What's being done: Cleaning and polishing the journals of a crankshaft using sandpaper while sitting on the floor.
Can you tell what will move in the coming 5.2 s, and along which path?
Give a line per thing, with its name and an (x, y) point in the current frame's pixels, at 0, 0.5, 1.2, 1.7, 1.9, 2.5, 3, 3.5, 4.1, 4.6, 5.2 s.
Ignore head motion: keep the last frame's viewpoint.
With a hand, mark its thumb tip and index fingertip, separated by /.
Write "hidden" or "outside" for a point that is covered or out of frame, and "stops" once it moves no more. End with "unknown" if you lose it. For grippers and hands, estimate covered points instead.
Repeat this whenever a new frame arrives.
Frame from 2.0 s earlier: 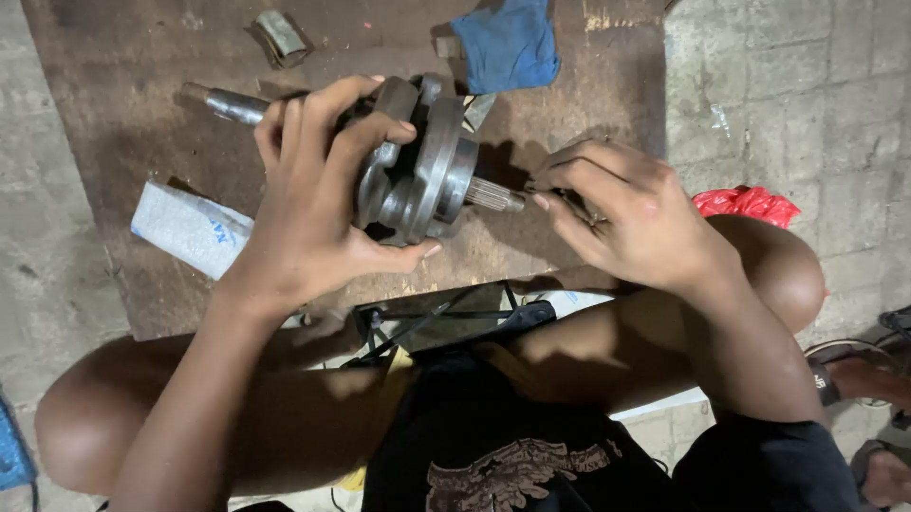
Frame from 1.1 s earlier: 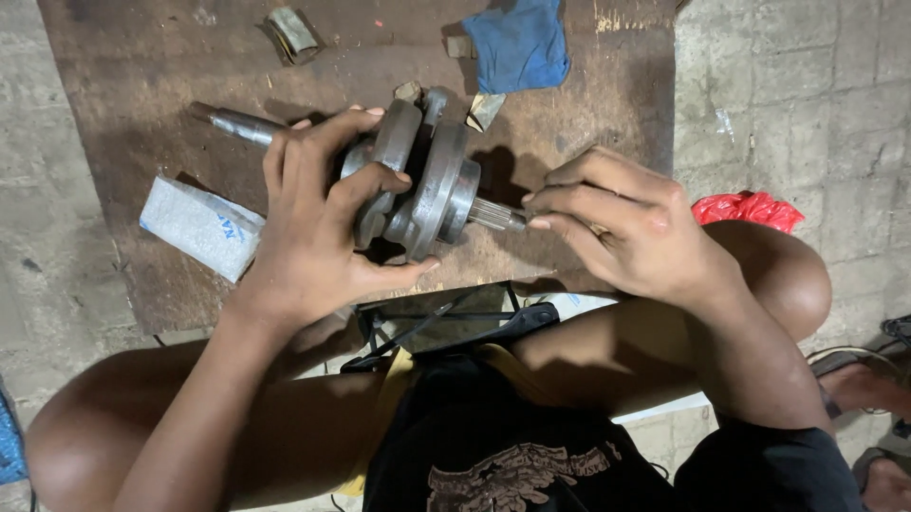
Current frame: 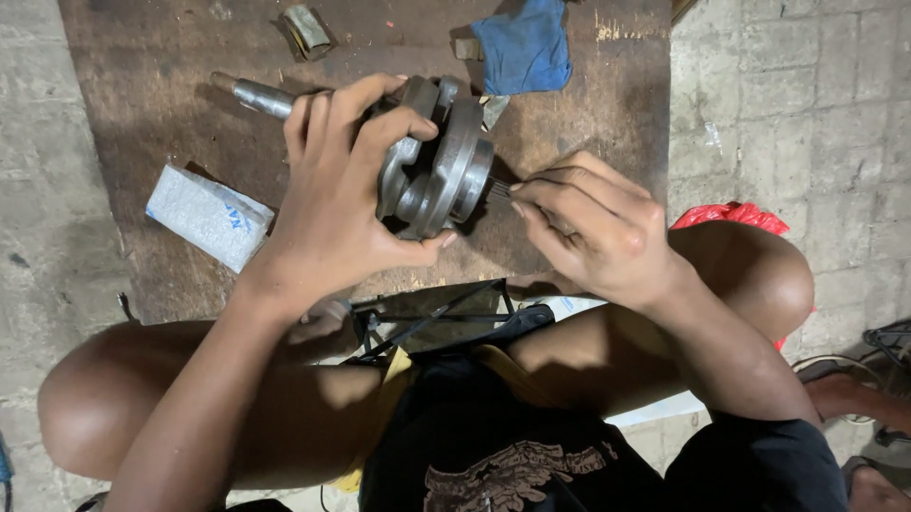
small folded piece of sandpaper: (512, 195) (506, 190) (501, 190) (493, 182) (502, 191) (499, 181) (509, 186) (511, 175) (500, 178) (511, 175) (497, 205)
left hand: (444, 244)/(420, 129) (445, 244)/(423, 127) (446, 242)/(425, 123) (450, 242)/(422, 124) (445, 240)/(421, 122) (448, 232)/(430, 114) (446, 232)/(427, 113) (444, 234)/(426, 115) (443, 232)/(428, 113) (446, 234)/(432, 114) (477, 215)/(469, 202)
right hand: (521, 203)/(519, 193) (526, 199)/(511, 189) (525, 190)/(508, 188) (509, 186)/(498, 181) (534, 192)/(519, 188) (512, 182)/(508, 180) (530, 194)/(518, 187) (520, 175)/(527, 171) (507, 185)/(514, 162) (531, 181)/(530, 159) (518, 218)/(538, 192)

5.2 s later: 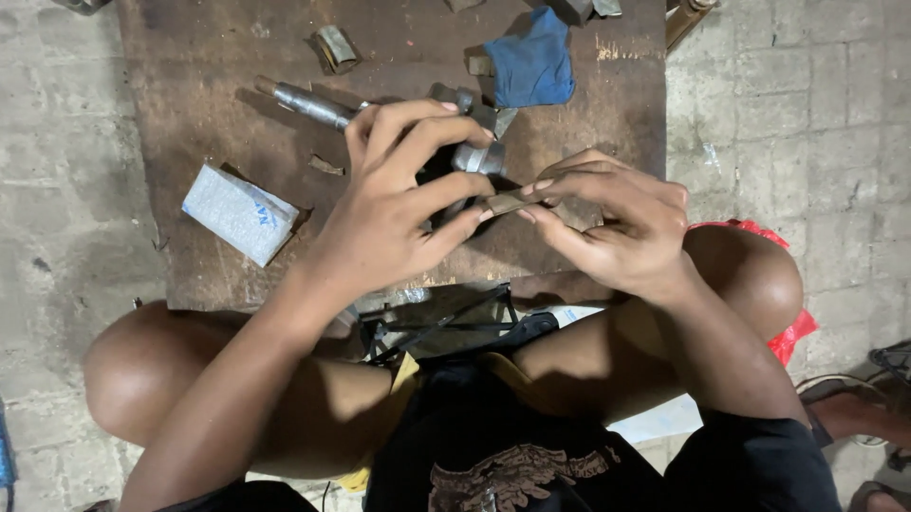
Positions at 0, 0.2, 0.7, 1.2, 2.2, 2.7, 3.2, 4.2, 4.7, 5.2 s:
small folded piece of sandpaper: (507, 202) (509, 201) (504, 199) (504, 197) (503, 194) (503, 196) (501, 196) (498, 197) (532, 190) (508, 196)
left hand: (488, 212)/(481, 198) (492, 219)/(483, 200) (499, 216)/(489, 198) (491, 210)/(491, 195) (490, 208)/(487, 196) (489, 214)/(494, 193) (497, 222)/(489, 208) (489, 207)/(484, 211) (486, 194)/(486, 126) (478, 184)/(481, 124)
right hand: (526, 215)/(544, 188) (527, 219)/(541, 190) (514, 217)/(513, 197) (519, 210)/(516, 193) (515, 210)/(516, 195) (515, 204)/(515, 195) (512, 204)/(514, 192) (503, 209)/(505, 200) (543, 194)/(539, 187) (519, 202)/(518, 196)

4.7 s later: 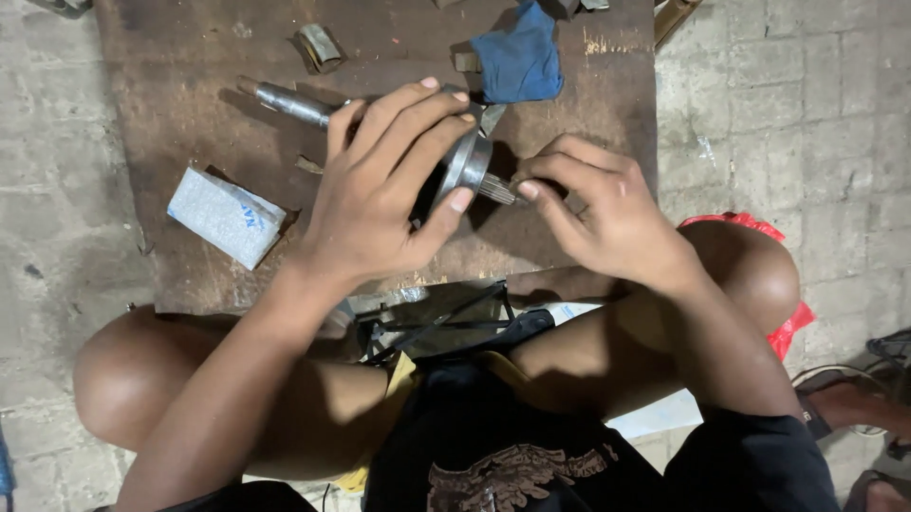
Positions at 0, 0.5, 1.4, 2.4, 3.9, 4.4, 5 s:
small folded piece of sandpaper: (518, 185) (494, 191) (490, 181) (497, 191) (493, 185) stops
left hand: (470, 190)/(468, 122) (461, 180)/(462, 120) (465, 177)/(465, 122) (464, 176)/(462, 122) (460, 169)/(455, 116) (464, 174)/(461, 120) (466, 173)/(461, 126)
right hand: (529, 188)/(525, 181) (505, 198)/(504, 191) (495, 182)/(497, 181) (511, 195)/(507, 190) (509, 194)/(509, 193) (501, 193)/(501, 190) (494, 191)/(496, 192)

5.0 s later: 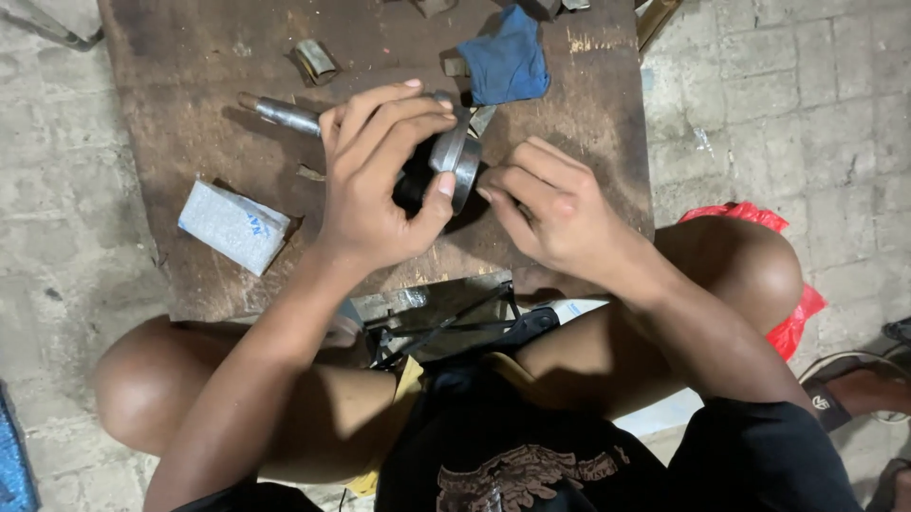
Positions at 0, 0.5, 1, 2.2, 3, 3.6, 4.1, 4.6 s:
small folded piece of sandpaper: (483, 186) (484, 186) (481, 191) (491, 193) (489, 194) (506, 196) (486, 194) (491, 196)
left hand: (459, 171)/(452, 126) (457, 173)/(452, 128) (433, 151)/(443, 125) (403, 132)/(402, 101) (407, 139)/(408, 98) (407, 146)/(407, 103) (398, 143)/(403, 103) (402, 148)/(398, 113)
right hand: (489, 189)/(491, 190) (492, 190)/(495, 191) (490, 195)/(492, 196) (505, 197)/(502, 194) (498, 199)/(496, 199) (519, 200)/(518, 198) (496, 193)/(494, 196) (511, 201)/(510, 198)

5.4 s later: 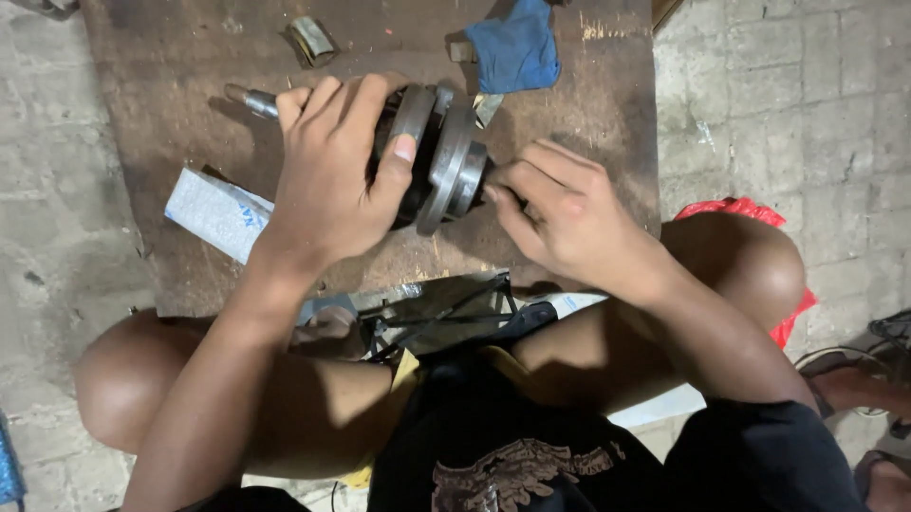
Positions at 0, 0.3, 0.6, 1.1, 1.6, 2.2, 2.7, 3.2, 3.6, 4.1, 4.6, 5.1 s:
small folded piece of sandpaper: (487, 186) (492, 189) (502, 187) (499, 187) (491, 187) (482, 184) (485, 190) (491, 191) (489, 189) (488, 189) (497, 186) (519, 182)
left hand: (403, 138)/(401, 98) (408, 133)/(403, 96) (397, 141)/(395, 93) (400, 146)/(396, 90) (406, 152)/(397, 89) (406, 145)/(394, 97) (403, 145)/(395, 106) (405, 150)/(400, 106) (408, 146)/(403, 106) (396, 150)/(394, 105) (394, 142)/(390, 101) (393, 142)/(387, 113)
right hand: (497, 190)/(501, 191) (500, 195)/(509, 198) (516, 197)/(524, 195) (515, 194)/(522, 193) (504, 188)/(510, 192) (494, 187)/(495, 189) (497, 197)/(498, 194) (509, 199)/(508, 197) (502, 197)/(503, 196) (503, 198)/(498, 191) (518, 197)/(513, 189) (533, 186)/(539, 190)

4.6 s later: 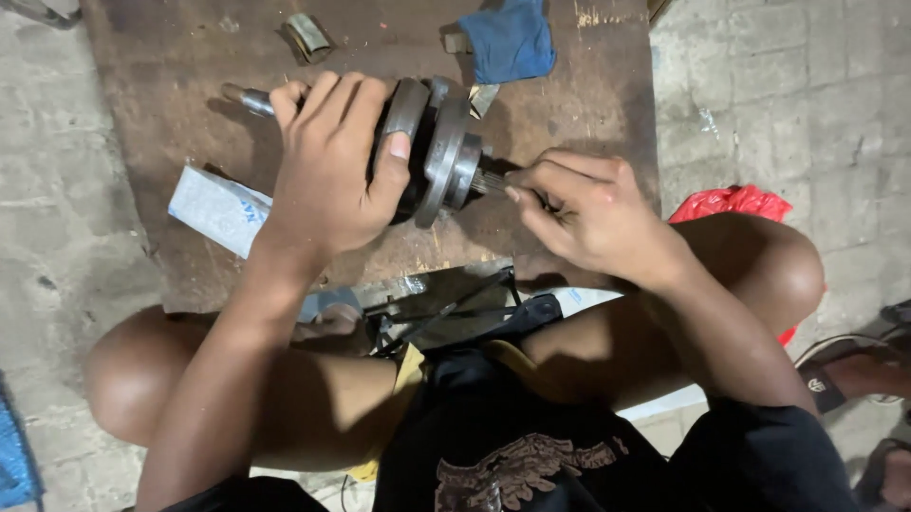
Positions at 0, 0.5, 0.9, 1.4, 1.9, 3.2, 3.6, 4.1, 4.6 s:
small folded piece of sandpaper: (500, 183) (522, 180) (510, 182) (495, 185) (488, 182) (492, 191) (486, 180) (497, 184) (511, 186)
left hand: (399, 139)/(395, 100) (397, 139)/(393, 112) (402, 152)/(398, 118) (422, 153)/(403, 116) (417, 152)/(407, 118) (423, 152)/(400, 109) (423, 147)/(402, 106) (421, 151)/(401, 110) (420, 154)/(400, 108)
right hand: (520, 194)/(516, 187) (535, 184)/(541, 188) (520, 187)/(518, 180) (508, 193)/(506, 186) (493, 188)/(496, 183) (500, 197)/(513, 203) (493, 185)/(491, 177) (509, 192)/(507, 190) (521, 195)/(525, 192)

